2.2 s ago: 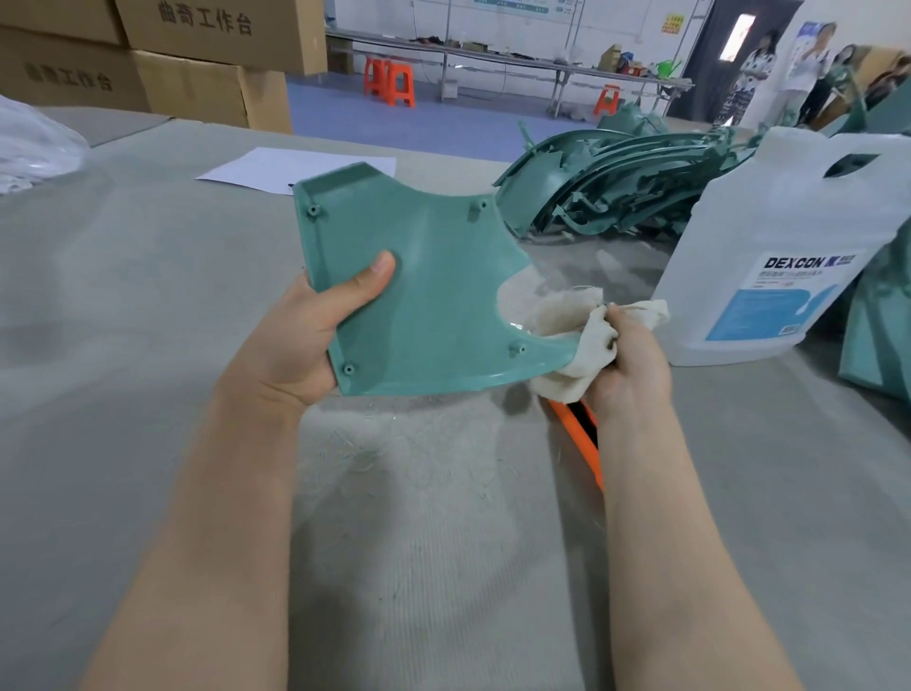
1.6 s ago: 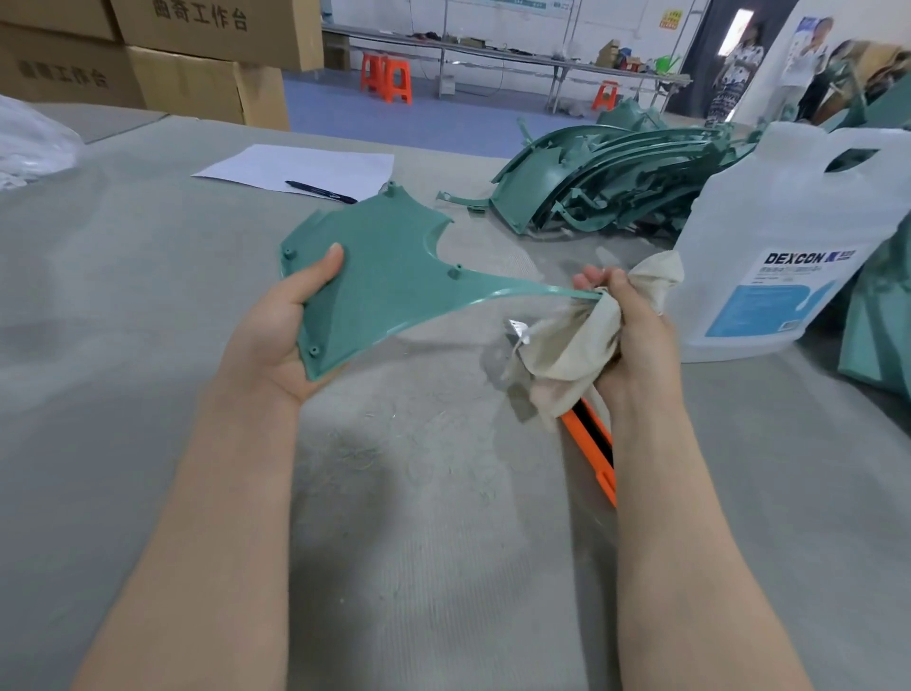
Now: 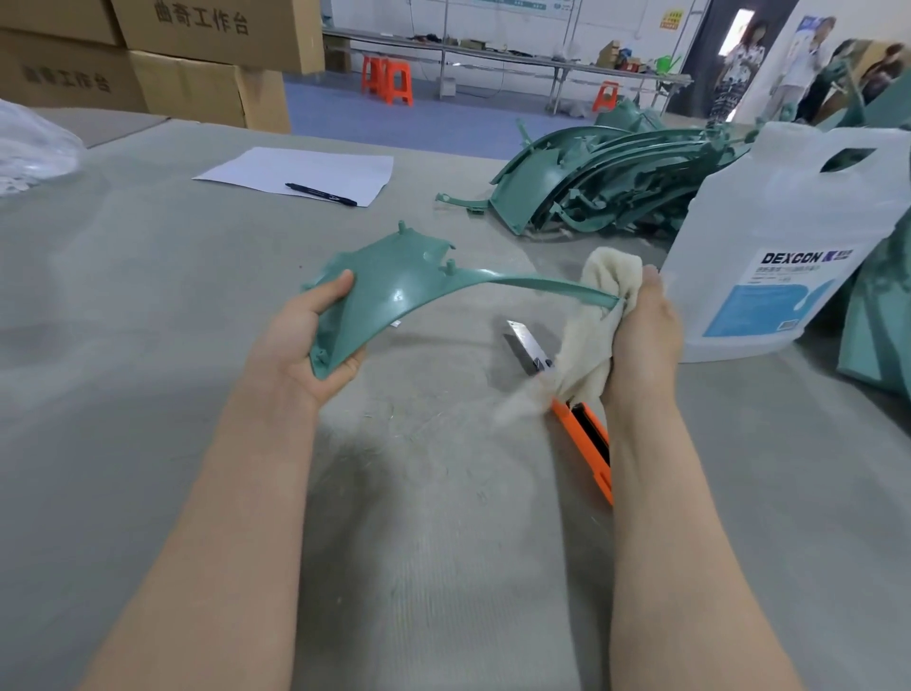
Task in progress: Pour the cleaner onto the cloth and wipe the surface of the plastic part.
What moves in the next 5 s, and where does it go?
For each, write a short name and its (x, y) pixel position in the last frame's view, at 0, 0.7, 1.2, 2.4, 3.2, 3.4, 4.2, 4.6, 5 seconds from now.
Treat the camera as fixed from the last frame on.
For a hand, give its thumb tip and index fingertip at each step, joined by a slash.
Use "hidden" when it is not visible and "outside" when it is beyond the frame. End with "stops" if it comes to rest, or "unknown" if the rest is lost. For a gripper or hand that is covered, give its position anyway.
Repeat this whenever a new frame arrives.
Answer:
green curved plastic part: (391, 282) (371, 263) (393, 273) (374, 268) (382, 272) (373, 268) (375, 271) (372, 274) (374, 267)
off-white cloth: (589, 335) (584, 291) (585, 334) (566, 295) (596, 283) (592, 292) (578, 330) (564, 302) (565, 315)
left hand: (358, 273)/(363, 273) (329, 244)/(349, 237) (344, 232)/(367, 219) (324, 233)/(345, 225) (341, 249)/(363, 245) (334, 256)/(340, 258) (345, 276)/(350, 278) (339, 276)/(343, 278) (327, 239)/(352, 231)
right hand: (644, 269)/(611, 295) (584, 300)/(605, 289) (602, 296)/(599, 304) (606, 273)/(575, 278) (626, 266)/(605, 261) unknown

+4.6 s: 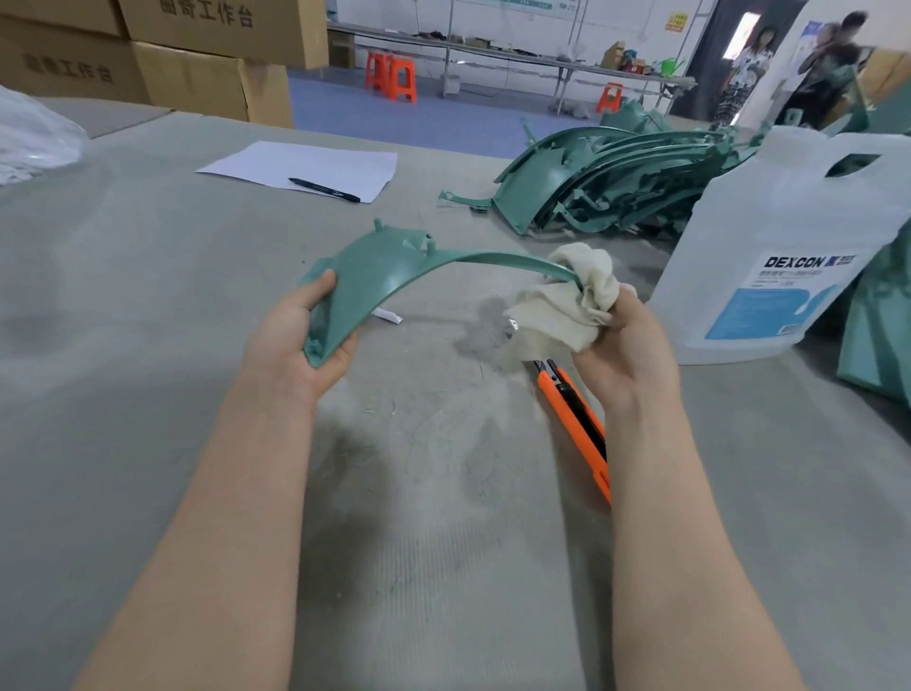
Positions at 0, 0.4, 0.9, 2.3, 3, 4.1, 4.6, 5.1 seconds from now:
green curved plastic part: (376, 271) (378, 263) (357, 239) (451, 261) (435, 236) (442, 263) (458, 244) (467, 240)
off-white cloth: (567, 302) (567, 316) (630, 326) (503, 320) (529, 321) (604, 299) (489, 278) (441, 261)
left hand: (343, 272)/(346, 274) (332, 234)/(357, 227) (310, 227)/(333, 220) (451, 276)/(456, 266) (425, 249)/(432, 232) (423, 264)/(438, 250) (460, 276)/(485, 266) (425, 256)/(465, 262)
right hand: (586, 291)/(601, 286) (573, 305)/(587, 294) (660, 308)/(651, 299) (514, 279)/(518, 276) (565, 274)/(547, 271) (650, 255)/(619, 260) (491, 288)/(509, 244) (442, 299)/(445, 267)

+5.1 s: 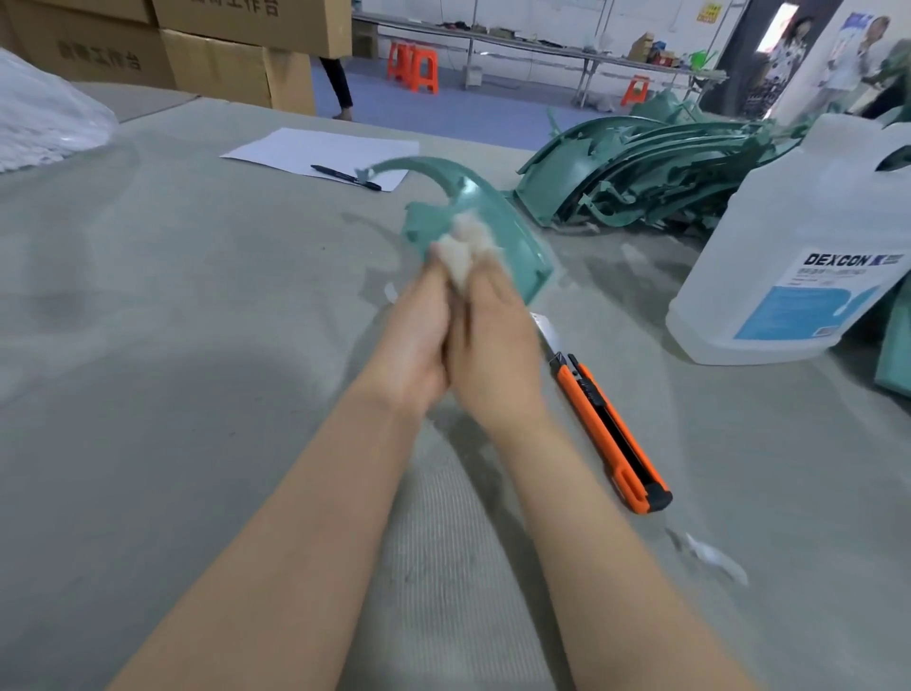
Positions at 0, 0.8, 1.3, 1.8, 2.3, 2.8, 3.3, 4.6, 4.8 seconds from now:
green curved plastic part: (491, 228) (505, 210) (438, 199) (493, 215) (444, 249) (436, 226) (409, 222) (360, 141) (355, 211)
off-white cloth: (463, 249) (542, 294) (495, 316) (492, 375) (513, 249) (494, 250) (434, 272) (541, 336) (511, 385)
left hand: (447, 244)/(487, 251) (490, 252)/(499, 230) (455, 241)/(459, 215) (448, 218)/(472, 239) (423, 238)/(449, 228) (413, 223)/(459, 225) (394, 225)/(428, 223) (345, 152)/(355, 135) (315, 190)/(320, 170)
right hand: (463, 289)/(466, 256) (541, 270)/(512, 284) (495, 271)/(475, 303) (486, 359)/(487, 345) (515, 236)/(491, 253) (468, 282)/(479, 241) (426, 302)/(419, 280) (550, 286)/(560, 289) (499, 321)/(511, 350)

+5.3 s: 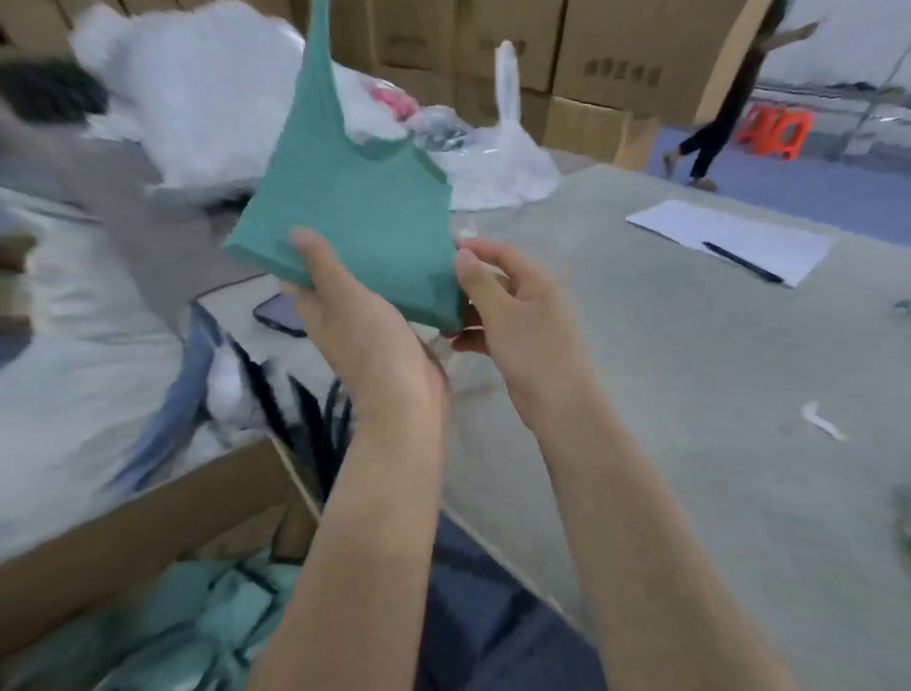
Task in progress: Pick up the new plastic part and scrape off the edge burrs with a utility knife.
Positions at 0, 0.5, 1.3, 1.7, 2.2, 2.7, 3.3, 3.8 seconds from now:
green curved plastic part: (363, 221) (80, 598) hidden hidden hidden hidden hidden hidden
left hand: (307, 232)/(305, 218) (116, 505)/(160, 508) outside outside outside outside outside outside
right hand: (456, 262)/(443, 249) (161, 478)/(208, 457) outside outside outside outside outside outside

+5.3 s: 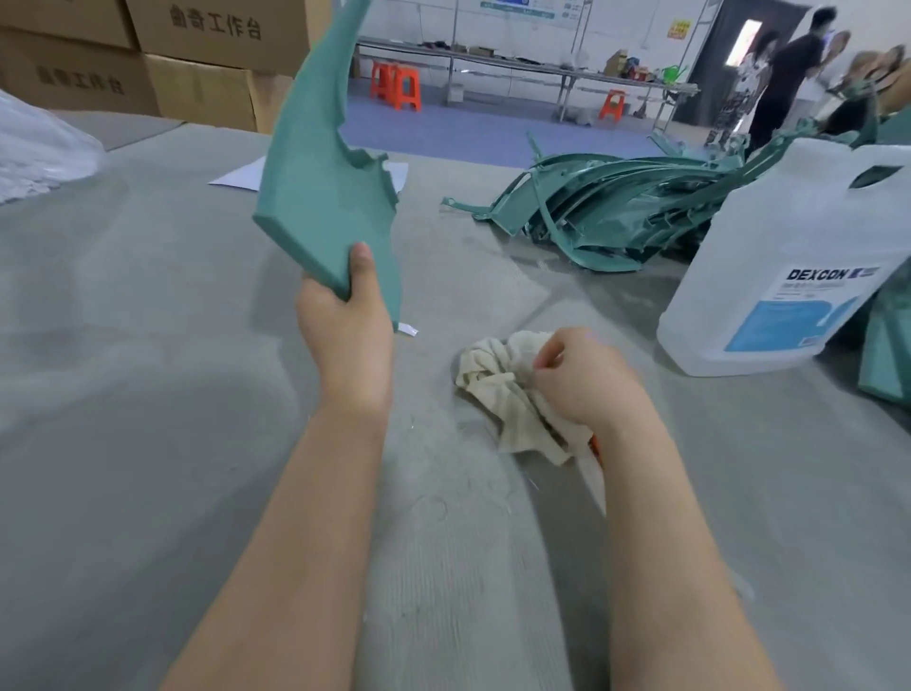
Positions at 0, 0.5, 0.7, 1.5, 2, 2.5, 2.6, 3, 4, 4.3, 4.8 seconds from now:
off-white cloth: (515, 395) (515, 395) (580, 280) (520, 247) (462, 319) stops
green curved plastic part: (330, 199) (365, 216) (356, 217) (332, 209) (373, 213) (383, 221) (395, 228) (439, 272) (448, 243) (385, 273) (451, 284)
orange utility knife: (595, 447) (595, 447) (595, 447) (595, 447) (595, 447) (627, 356) (600, 318) (626, 306) (525, 351) (524, 360) (563, 303)
left hand: (353, 241)/(362, 242) (381, 254)/(394, 259) (379, 254)/(393, 261) (358, 242)/(357, 230) (386, 256)/(390, 247) (392, 263)/(391, 252) (400, 273)/(402, 264) (390, 294)/(380, 309) (432, 259)/(481, 283) (422, 282)/(437, 286) (459, 311)/(475, 311)
right hand: (532, 366)/(533, 368) (537, 357)/(537, 359) (633, 255)/(639, 250) (568, 222)/(585, 209) (528, 325)/(557, 312) (608, 326)/(613, 359) (587, 273)/(595, 294) (594, 283)/(612, 301) (477, 312)/(486, 333) (501, 279)/(493, 339) (550, 275)/(572, 338)

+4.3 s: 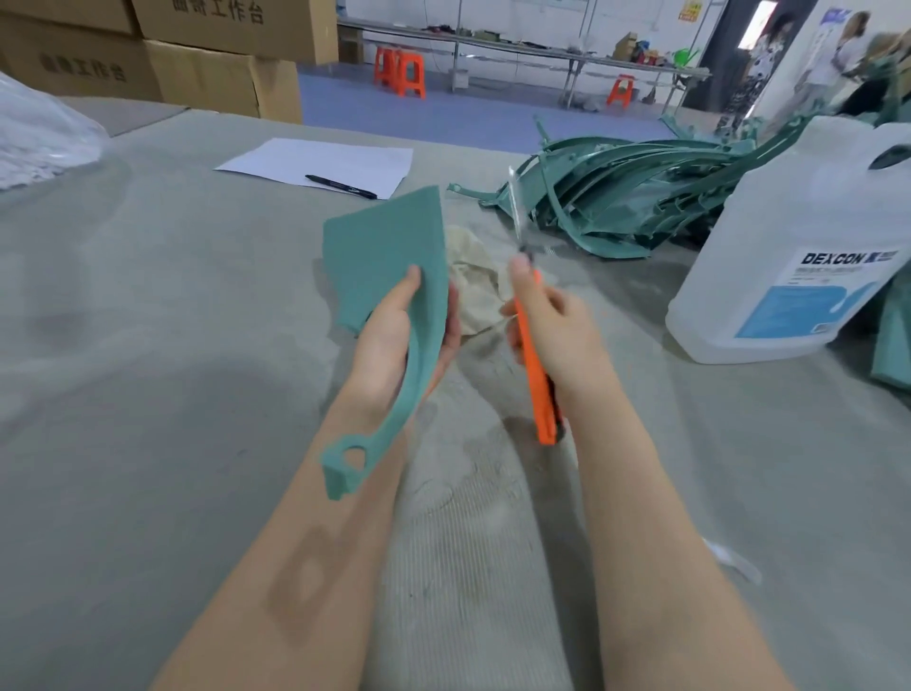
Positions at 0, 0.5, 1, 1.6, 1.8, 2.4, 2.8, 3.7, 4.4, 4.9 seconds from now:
green curved plastic part: (391, 256) (458, 267) (455, 264) (431, 254) (425, 251) (419, 250) (418, 248) (406, 247) stops
orange utility knife: (532, 342) (572, 282) (562, 284) (531, 291) (526, 291) (518, 298) (515, 300) (502, 303) stops
left hand: (428, 265)/(444, 270) (466, 295)/(482, 294) (460, 290)/(480, 296) (441, 275)/(463, 281) (439, 274)/(460, 280) (434, 273)/(455, 282) (432, 273)/(452, 280) (422, 266)/(438, 269) stops
right hand: (509, 262)/(500, 323) (558, 258)/(580, 323) (540, 261)/(573, 322) (505, 270)/(541, 327) (499, 273)/(538, 328) (493, 280)/(533, 332) (488, 282)/(534, 333) (476, 289)/(521, 337) (471, 291)/(515, 338) (472, 290)/(513, 341)

